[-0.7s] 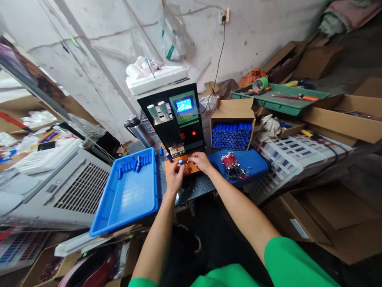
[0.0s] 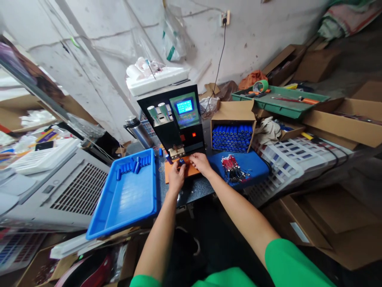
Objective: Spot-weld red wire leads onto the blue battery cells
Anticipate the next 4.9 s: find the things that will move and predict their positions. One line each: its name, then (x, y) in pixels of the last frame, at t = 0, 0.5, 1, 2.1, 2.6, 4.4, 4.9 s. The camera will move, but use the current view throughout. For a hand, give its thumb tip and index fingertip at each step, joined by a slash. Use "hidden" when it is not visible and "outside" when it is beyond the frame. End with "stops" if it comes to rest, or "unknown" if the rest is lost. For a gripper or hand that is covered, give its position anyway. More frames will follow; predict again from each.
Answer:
blue battery cell: (181, 163) (180, 163) (180, 163) (181, 163) (188, 165) hidden hidden
blue battery cell: (161, 152) (161, 152) (161, 152) (161, 152) (161, 152) hidden (150, 142)
left hand: (185, 164)/(185, 161) (184, 164)/(184, 159) (183, 165)/(184, 159) (185, 164)/(185, 161) (187, 166)/(185, 162) (160, 149)/(159, 152) (155, 140)/(152, 146)

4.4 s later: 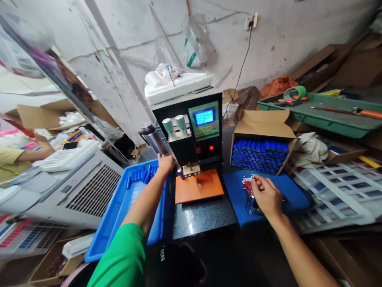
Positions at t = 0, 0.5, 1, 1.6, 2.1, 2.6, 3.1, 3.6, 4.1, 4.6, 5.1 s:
blue battery cell: hidden (165, 150) (146, 184) (165, 238) (180, 233) (214, 212) (197, 213) (188, 201) (195, 178) stops
red and black wire lead: hidden hidden hidden hidden (279, 162) (242, 183) (210, 203) (214, 198) (222, 190) (203, 175) (199, 174)
left hand: (174, 158)/(173, 161) (170, 148)/(166, 153) (153, 182)/(151, 181) (170, 237)/(163, 220) (189, 230)/(187, 219) (226, 206)/(222, 198) (207, 206)/(206, 205) (192, 198)/(194, 192) (202, 181)/(200, 178) (202, 181)/(201, 175) (201, 180)/(201, 173)
right hand: (254, 180)/(253, 176) (269, 171)/(266, 174) (256, 169)/(259, 172) (255, 170)/(255, 168) (276, 155)/(277, 160) (242, 176)/(242, 181) (208, 196)/(210, 197) (212, 196)/(213, 198) (221, 186)/(221, 188) (203, 173)/(203, 175) (198, 172)/(198, 175)

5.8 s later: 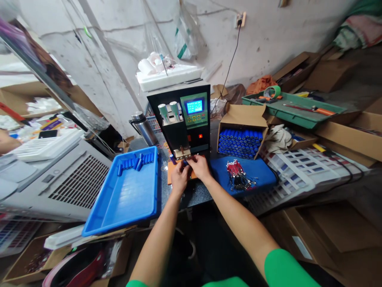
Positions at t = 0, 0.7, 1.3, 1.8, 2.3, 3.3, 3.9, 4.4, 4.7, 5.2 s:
red and black wire lead: (189, 159) (190, 162) (193, 168) (191, 172) (190, 171) (196, 163) (194, 163) (191, 161) (189, 160) (188, 161)
left hand: (189, 165)/(189, 159) (189, 164)/(189, 160) (189, 174)/(188, 171) (190, 174)/(192, 176) (190, 173)/(191, 175) (191, 165)/(190, 167) (191, 165)/(191, 164) (189, 165)/(190, 162) stops
right hand: (186, 158)/(186, 160) (189, 162)/(191, 165) (190, 161)/(195, 166) (190, 169)/(192, 170) (189, 171)/(191, 173) (195, 158)/(198, 162) (194, 159)/(197, 162) (191, 157)/(193, 162) (189, 159)/(190, 163) (187, 159)/(188, 163)

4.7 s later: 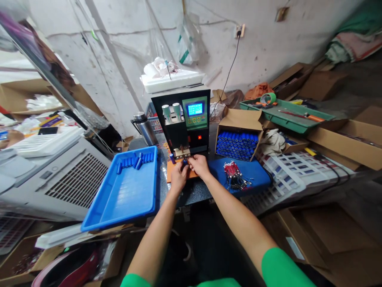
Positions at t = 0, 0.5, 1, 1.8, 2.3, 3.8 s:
right hand: (188, 158)/(189, 162) (187, 159)/(187, 162) (186, 158)/(188, 162) (186, 160)/(188, 163) (188, 163)/(190, 166) (238, 136)/(235, 131)

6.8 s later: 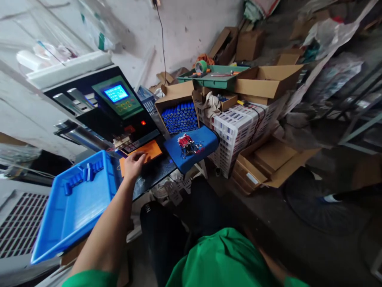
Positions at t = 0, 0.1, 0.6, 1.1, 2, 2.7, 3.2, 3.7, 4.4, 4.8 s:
red and black wire lead: hidden hidden hidden hidden hidden hidden (164, 134) (151, 147) (144, 162) (148, 158)
left hand: (144, 155)/(144, 154) (145, 154)/(143, 153) (145, 154)/(141, 153) (144, 152)/(143, 154) (138, 158)/(141, 158) (140, 160)/(143, 159) (140, 158)/(143, 158) (151, 156)/(154, 156) (141, 164)/(142, 167) (123, 159)/(121, 155)

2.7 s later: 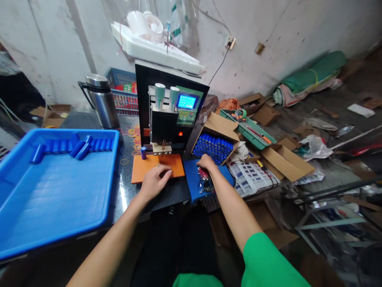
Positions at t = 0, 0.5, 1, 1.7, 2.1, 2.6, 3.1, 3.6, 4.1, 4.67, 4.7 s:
blue battery cell: (143, 152) (143, 152) (143, 152) (143, 152) (146, 156) (160, 163) stops
red and black wire lead: hidden (201, 156) (194, 168) (179, 180) (184, 176) (178, 166) (166, 160) stops
left hand: (171, 171)/(172, 171) (172, 170)/(171, 169) (191, 179)/(189, 176) (175, 180)/(172, 182) (151, 158)/(150, 153) (164, 166)/(163, 161) stops
right hand: (198, 165)/(200, 163) (202, 152)/(202, 155) (198, 160)/(198, 165) (180, 180)/(180, 182) (183, 176)/(183, 178) (178, 162)/(178, 164) (165, 157)/(164, 160) (164, 157)/(163, 160) (164, 158)/(164, 161) (166, 160)/(166, 161) (166, 161)/(166, 162)

